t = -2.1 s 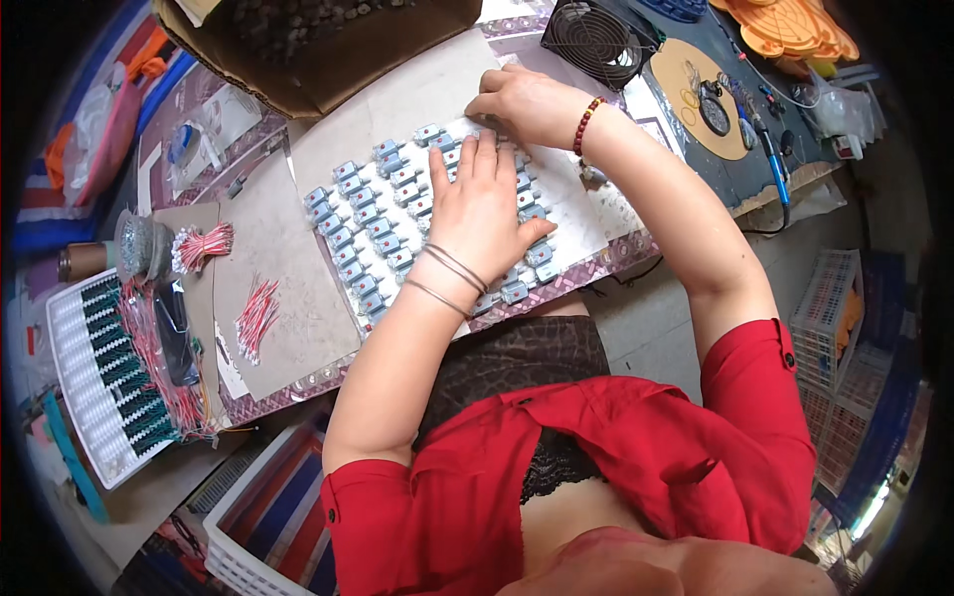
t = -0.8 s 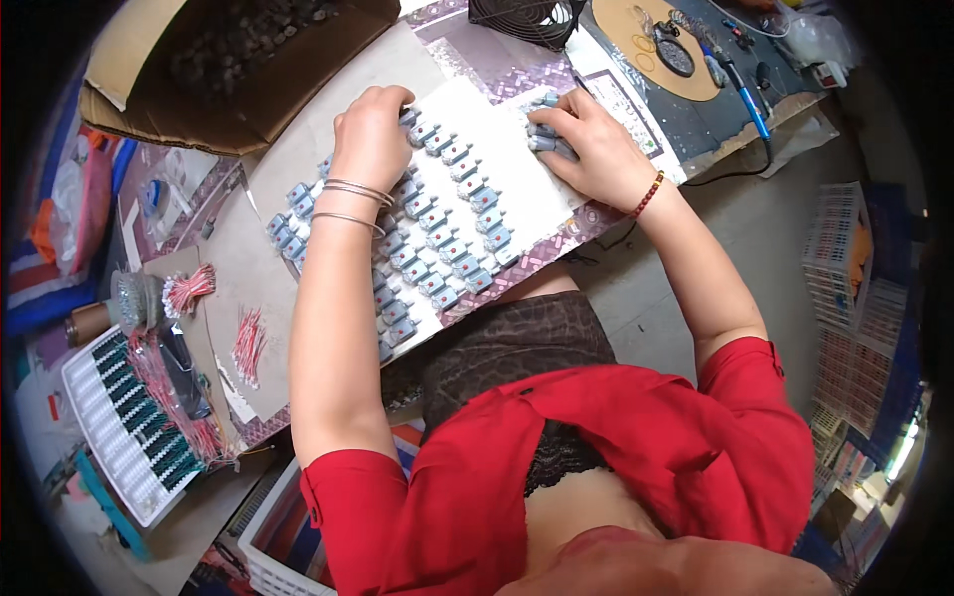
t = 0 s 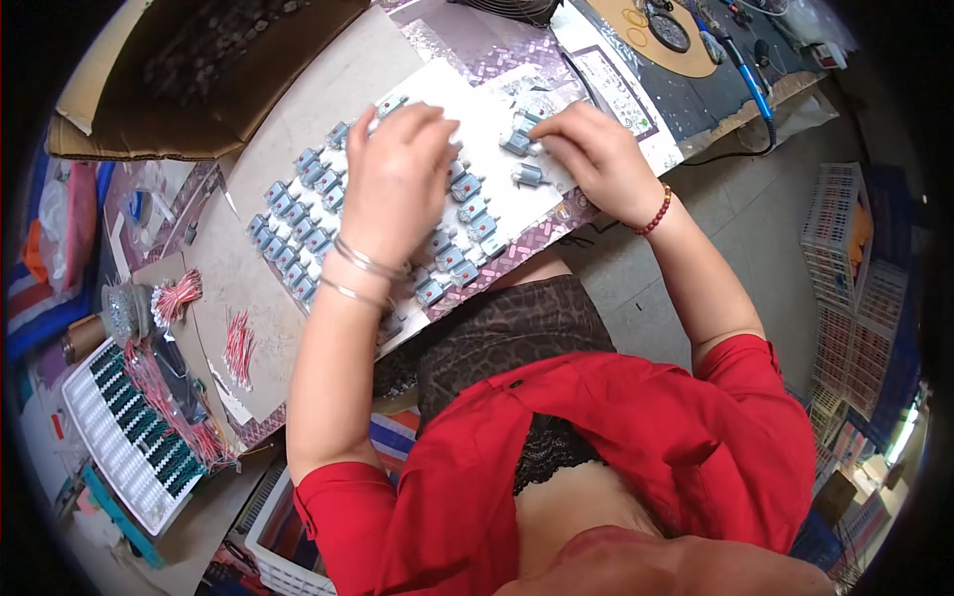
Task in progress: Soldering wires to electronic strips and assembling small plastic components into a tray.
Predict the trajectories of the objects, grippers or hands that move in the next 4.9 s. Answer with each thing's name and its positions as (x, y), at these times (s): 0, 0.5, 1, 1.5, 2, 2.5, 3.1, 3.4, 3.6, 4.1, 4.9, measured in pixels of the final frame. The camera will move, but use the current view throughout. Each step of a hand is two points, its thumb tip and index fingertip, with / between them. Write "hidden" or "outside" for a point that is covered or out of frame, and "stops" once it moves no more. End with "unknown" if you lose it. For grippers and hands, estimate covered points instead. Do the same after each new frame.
small grey motor: (528, 176) (540, 169) (534, 185) (532, 197) (531, 209) (529, 223) stops
small grey motor: (519, 143) (522, 153) (512, 159) (513, 173) (513, 188) (514, 203) stops
small grey motor: (528, 122) (528, 117) (529, 113) (516, 157) (510, 172) (500, 188) stops
small grey motor: hidden hidden hidden (497, 104) (502, 88) (483, 166) (489, 172) stops
handful of small grey motors: hidden hidden hidden hidden hidden hidden hidden hidden (308, 37) (469, 57) (483, 56)
left hand: (451, 154)/(450, 129) (523, 192)/(525, 186) (529, 200)/(523, 181) (529, 206)/(526, 185) (530, 225)/(517, 180) (459, 178)/(443, 133) (277, 51)/(235, 48) (262, 42)/(234, 17) (324, 52)/(312, 37) (382, 95)/(386, 60) (442, 159)/(404, 114)
right hand: (540, 153)/(534, 142) (535, 164)/(518, 143) (526, 126)/(526, 103) (508, 129)/(500, 116) (498, 98)/(485, 73) (487, 159)/(486, 146) (347, 40)/(332, 22) (287, 34)/(271, 8) (331, 40)/(325, 26) (526, 55)/(494, 26) (406, 93)/(371, 87)

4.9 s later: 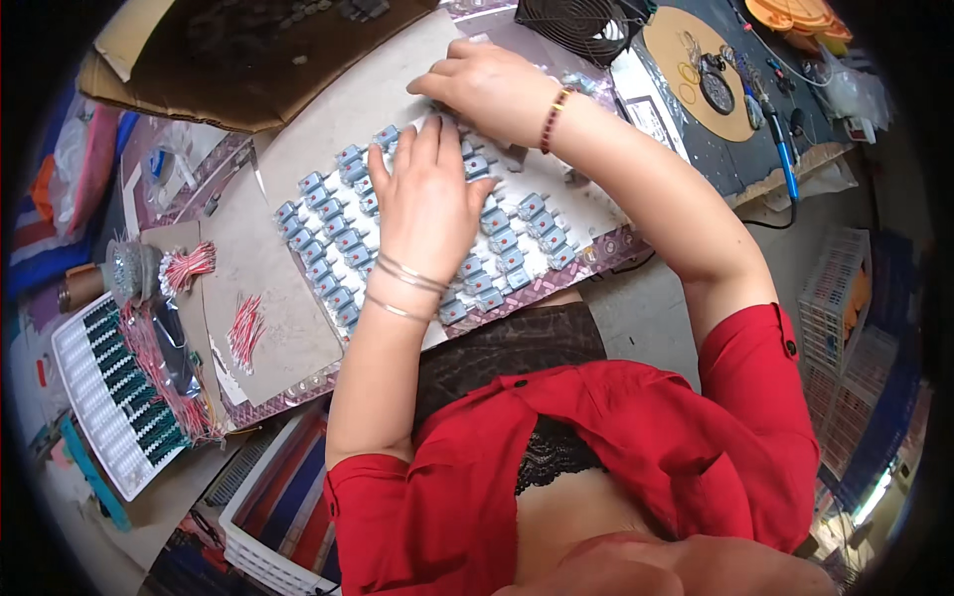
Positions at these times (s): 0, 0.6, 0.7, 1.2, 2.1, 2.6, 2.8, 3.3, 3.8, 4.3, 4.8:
small grey motor: hidden (520, 168) (541, 181) (525, 170) hidden hidden hidden hidden hidden hidden hidden
small grey motor: hidden hidden (537, 147) (506, 176) hidden hidden hidden hidden hidden hidden hidden
small grey motor: hidden (490, 118) (490, 118) (490, 118) (468, 122) hidden hidden hidden hidden hidden hidden
small grey motor: hidden hidden hidden hidden hidden (572, 167) (577, 164) (530, 156) (530, 148) hidden hidden
left hand: (487, 181)/(459, 129) (483, 181)/(462, 132) (489, 179)/(484, 149) (546, 243)/(539, 214) (556, 239)/(544, 190) (566, 264)/(546, 198) (558, 237)/(536, 174) (558, 235)/(534, 170) (564, 232)/(531, 151) (551, 207)/(503, 124) (552, 203)/(511, 127)
right hand: (462, 107)/(430, 93) (527, 155)/(520, 138) (544, 155)/(537, 134) (539, 179)/(524, 164) (498, 124)/(471, 108) (568, 162)/(568, 147) (578, 172)/(575, 148) (518, 126)/(511, 102) (511, 113)/(488, 92) (524, 114)/(500, 97) (525, 120)/(500, 102)

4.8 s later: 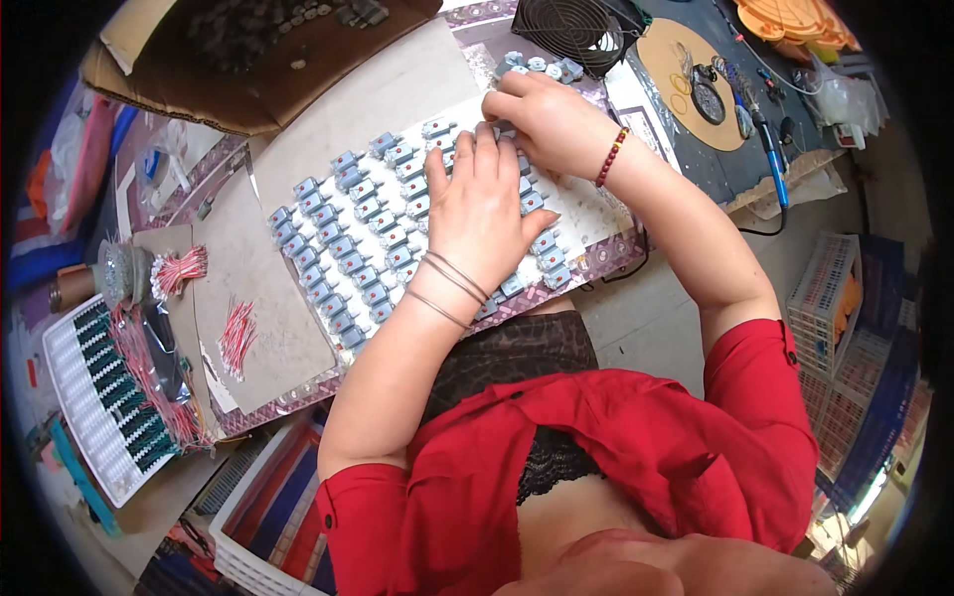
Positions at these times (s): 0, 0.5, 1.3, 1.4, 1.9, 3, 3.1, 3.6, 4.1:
left hand: (546, 212)/(506, 136) (546, 208)/(507, 138) (493, 182)/(459, 133) (475, 171)/(451, 132) (465, 115)/(467, 97) (496, 148)/(487, 100) (490, 141)/(492, 95) (534, 214)/(523, 156) (554, 284)/(557, 239)
right hand: (519, 129)/(496, 111) (486, 113)/(483, 102) (453, 95)/(445, 85) (464, 84)/(453, 76) (499, 92)/(473, 77) (539, 127)/(524, 107) (557, 158)/(547, 125) (549, 158)/(536, 136) (580, 244)/(567, 204)

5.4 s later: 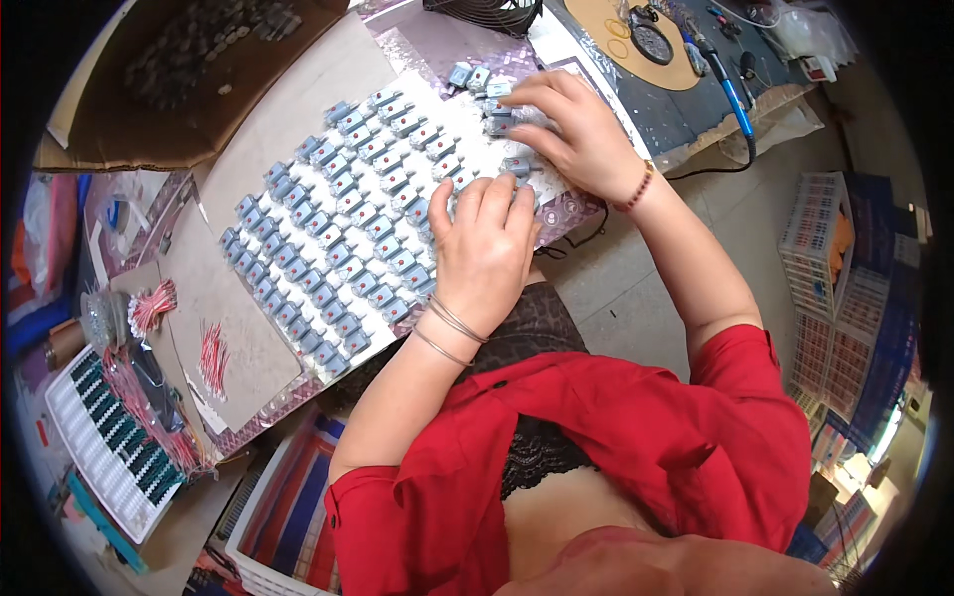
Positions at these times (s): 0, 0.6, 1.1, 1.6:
left hand: (531, 225)/(529, 197) (538, 224)/(534, 173) (547, 222)/(522, 159) (542, 213)/(507, 145)
right hand: (514, 133)/(510, 106) (505, 128)/(485, 119) (502, 110)/(491, 102) (478, 98)/(459, 89)

